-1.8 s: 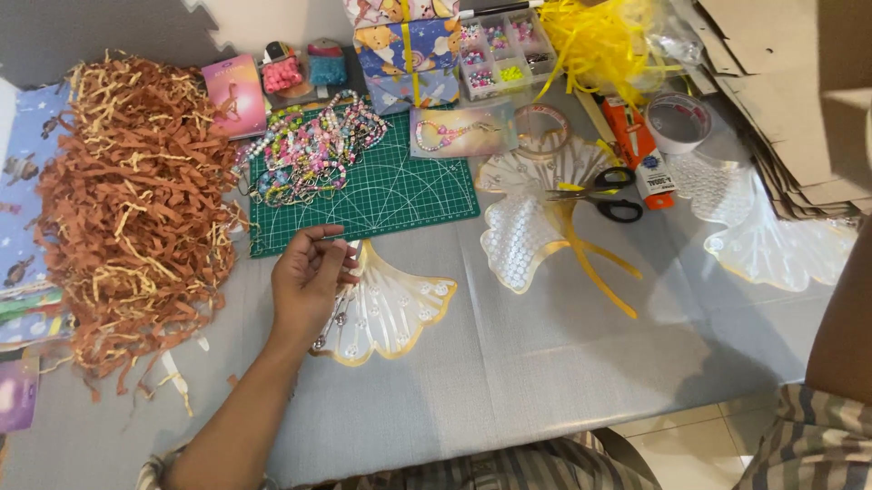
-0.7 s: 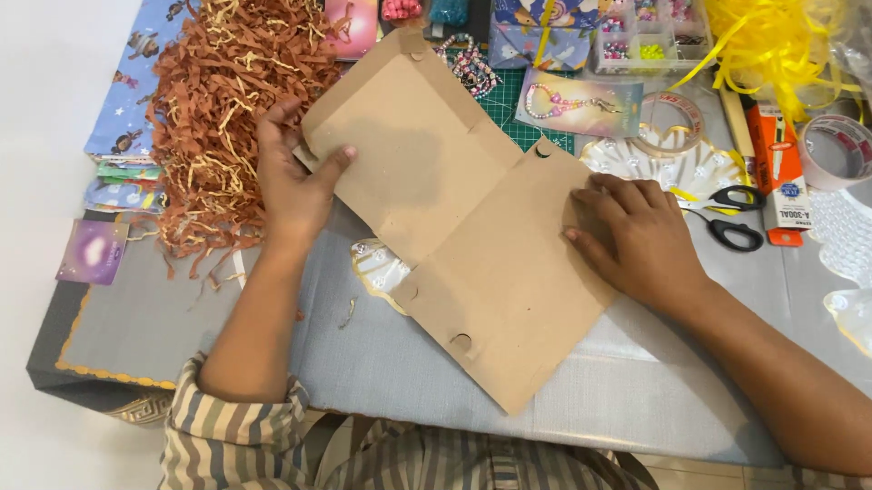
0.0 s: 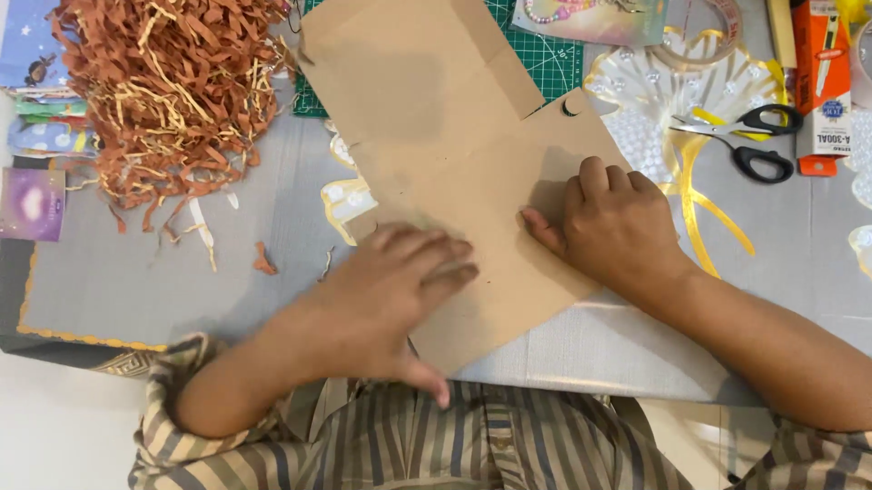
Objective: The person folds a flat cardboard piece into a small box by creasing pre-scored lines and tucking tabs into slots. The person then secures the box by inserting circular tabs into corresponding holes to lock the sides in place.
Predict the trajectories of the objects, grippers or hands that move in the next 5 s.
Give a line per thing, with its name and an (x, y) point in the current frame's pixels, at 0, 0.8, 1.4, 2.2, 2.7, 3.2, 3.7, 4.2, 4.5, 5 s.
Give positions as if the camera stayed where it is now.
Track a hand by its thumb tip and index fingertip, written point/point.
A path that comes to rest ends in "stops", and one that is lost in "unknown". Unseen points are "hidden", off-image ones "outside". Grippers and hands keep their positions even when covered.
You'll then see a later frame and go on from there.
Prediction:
brown die-cut cardboard box blank: (463, 170) (447, 154) (445, 141) (443, 136) (445, 142) (445, 144) (445, 141) (444, 139) (441, 133) (438, 125)
left hand: (449, 406)/(476, 268) (401, 329)/(401, 289) (377, 301)/(364, 282) (413, 298)/(427, 266) (443, 326)/(446, 270) (396, 345)/(405, 291) (374, 325)/(382, 295) (498, 346)/(476, 246) (496, 349)/(463, 249) (420, 338)/(387, 270)
right hand: (523, 214)/(588, 205) (572, 313)/(526, 241) (589, 274)/(545, 236) (545, 246)/(507, 222) (511, 294)/(466, 267) (607, 270)/(552, 244) (611, 248)/(569, 227) (503, 279)/(478, 236) (521, 262)/(498, 228) (581, 250)/(564, 218)

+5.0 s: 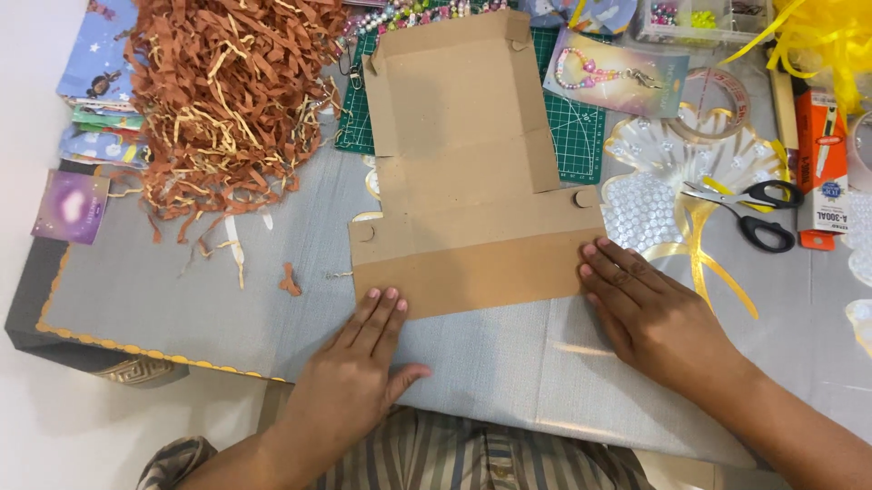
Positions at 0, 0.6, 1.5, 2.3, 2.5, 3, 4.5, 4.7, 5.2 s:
brown die-cut cardboard box blank: (466, 170) (468, 176) (466, 174) (478, 203) (478, 238) (481, 262) (474, 258) (478, 267) (483, 266)
left hand: (429, 371)/(404, 301) (396, 215)/(391, 207) (393, 232)/(372, 218) (417, 249)/(414, 209) (422, 256)/(408, 245) (386, 179)/(383, 156) (357, 110)/(360, 133) (360, 105)/(353, 84) (444, 227)/(431, 135)
right hand: (592, 300)/(578, 267) (565, 258)/(575, 202) (559, 257)/(579, 215) (545, 265)/(550, 217) (545, 279)/(552, 251) (549, 305)/(542, 254) stops

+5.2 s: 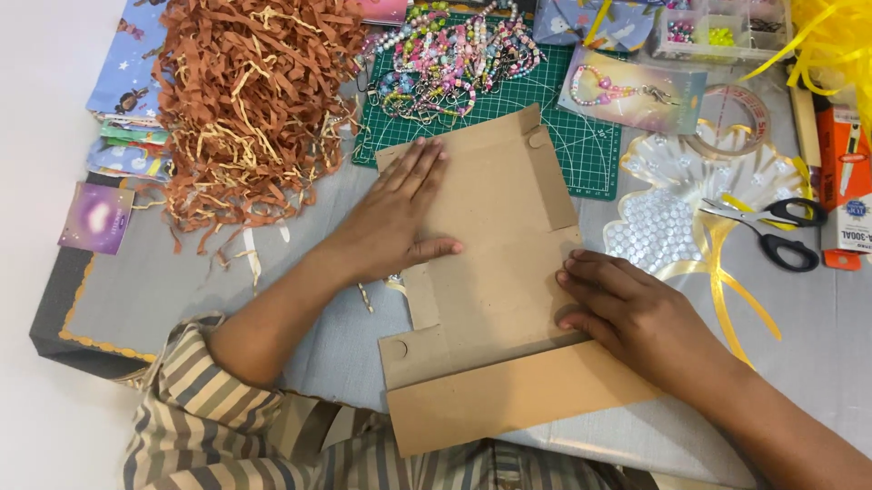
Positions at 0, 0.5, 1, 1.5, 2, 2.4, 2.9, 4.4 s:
brown die-cut cardboard box blank: (497, 283) (495, 285) (492, 277) (502, 269) (492, 230) (486, 223) (490, 218) (517, 289)
left hand: (459, 244)/(446, 153) (429, 244)/(446, 176) (462, 478)/(470, 380) (421, 389)/(425, 356) (394, 258)/(361, 195) (440, 284)/(462, 263) (486, 300)/(494, 228) (409, 196)/(402, 151)
right hand: (567, 319)/(558, 277) (584, 380)/(561, 285) (581, 362)/(561, 283) (708, 436)/(612, 296) (613, 250)/(628, 205) (597, 244)/(598, 228) (543, 328)/(512, 295) (624, 308)/(600, 312)

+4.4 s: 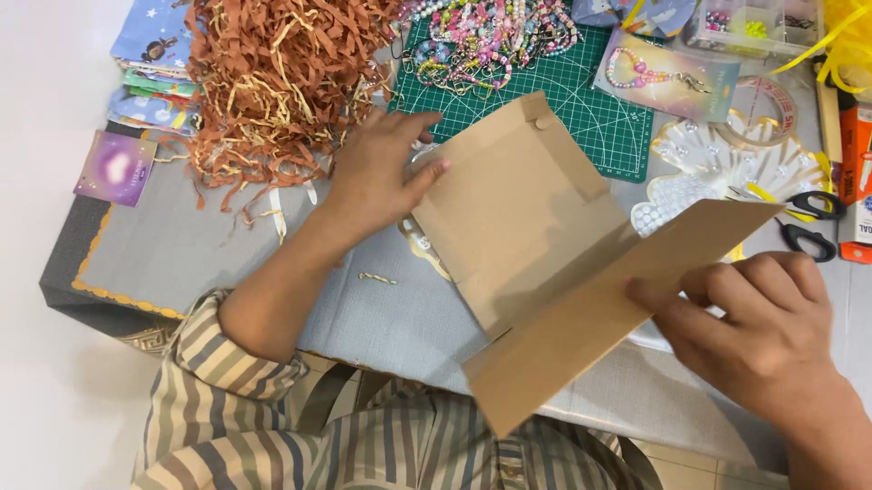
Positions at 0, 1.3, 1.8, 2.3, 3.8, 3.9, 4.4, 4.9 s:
brown die-cut cardboard box blank: (552, 259) (507, 227) (530, 201) (536, 202) stops
left hand: (445, 163)/(440, 118) (427, 371)/(453, 328) (417, 314)/(421, 313) (468, 334)/(452, 318) (406, 360)/(454, 334) (405, 358)/(447, 334) (442, 323)/(444, 295) (447, 325)/(438, 315)
right hand: (662, 279)/(637, 282) (559, 205)/(557, 129) (553, 369)/(549, 337) (581, 365)/(606, 360) (616, 374)/(581, 349) (626, 376)/(590, 352) (563, 389)/(579, 336) (552, 352)/(575, 352)

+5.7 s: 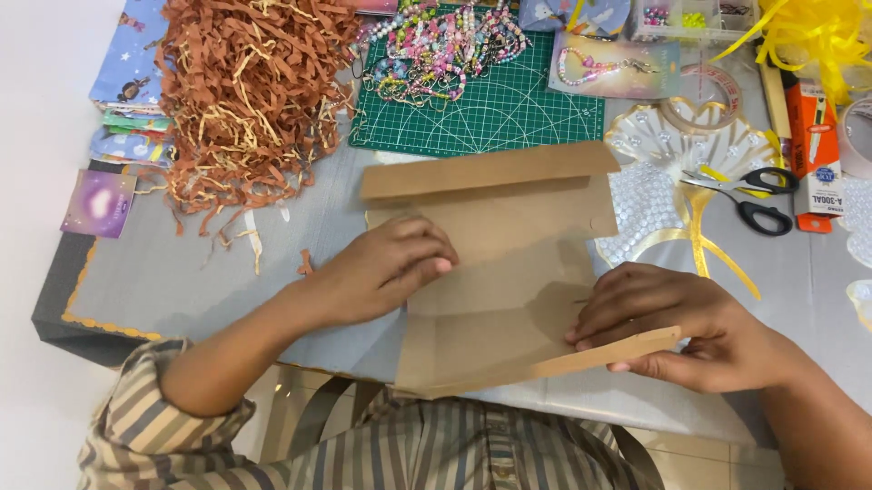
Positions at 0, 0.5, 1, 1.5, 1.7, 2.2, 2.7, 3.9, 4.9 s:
brown die-cut cardboard box blank: (497, 265) (506, 237) (497, 222) (495, 234) (493, 232) (471, 203) (442, 180) stops
left hand: (445, 267)/(457, 268) (442, 226)/(457, 176) (398, 174)/(433, 187) (441, 251)/(434, 167) (429, 204)/(410, 150) (367, 160)/(361, 160) (325, 221)/(299, 238) (529, 323)/(553, 258) (531, 347)/(554, 265)
right hand: (618, 367)/(586, 355) (624, 281)/(619, 276) (545, 207)/(550, 182) (527, 304)/(525, 275) (500, 358)/(472, 309) (516, 313)/(481, 286) (541, 224)/(530, 186) (529, 219)/(552, 132) (556, 148)/(546, 130)

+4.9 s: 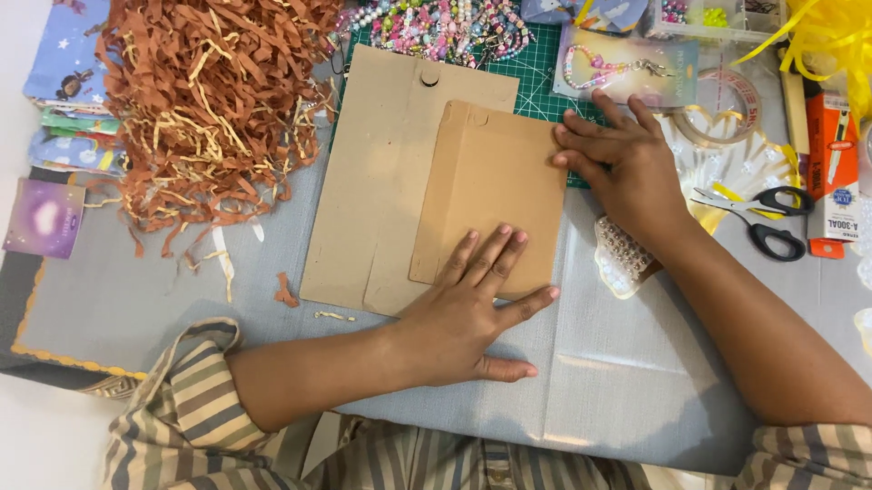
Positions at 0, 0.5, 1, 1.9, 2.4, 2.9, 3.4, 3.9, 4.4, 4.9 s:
brown die-cut cardboard box blank: (436, 188) (430, 172) (427, 172) (444, 189) (447, 188) (451, 186) (527, 181) (531, 183) (526, 169) (528, 168)
left hand: (531, 374)/(558, 289) (508, 252)/(490, 162) (517, 177)/(489, 101) (475, 181)/(463, 128) (452, 169)/(439, 103) (429, 138)/(428, 82) (440, 165)/(441, 119) (451, 344)/(498, 226) (448, 223)/(463, 208) (462, 217)/(487, 205)
right hand: (562, 157)/(552, 136) (558, 157)/(554, 133) (558, 155)/(558, 130) (511, 245)/(501, 163) (511, 263)/(508, 171) (506, 263)/(485, 226) (607, 185)/(603, 184) (533, 297)/(554, 191) (558, 206)/(563, 198) (536, 218)/(540, 206)

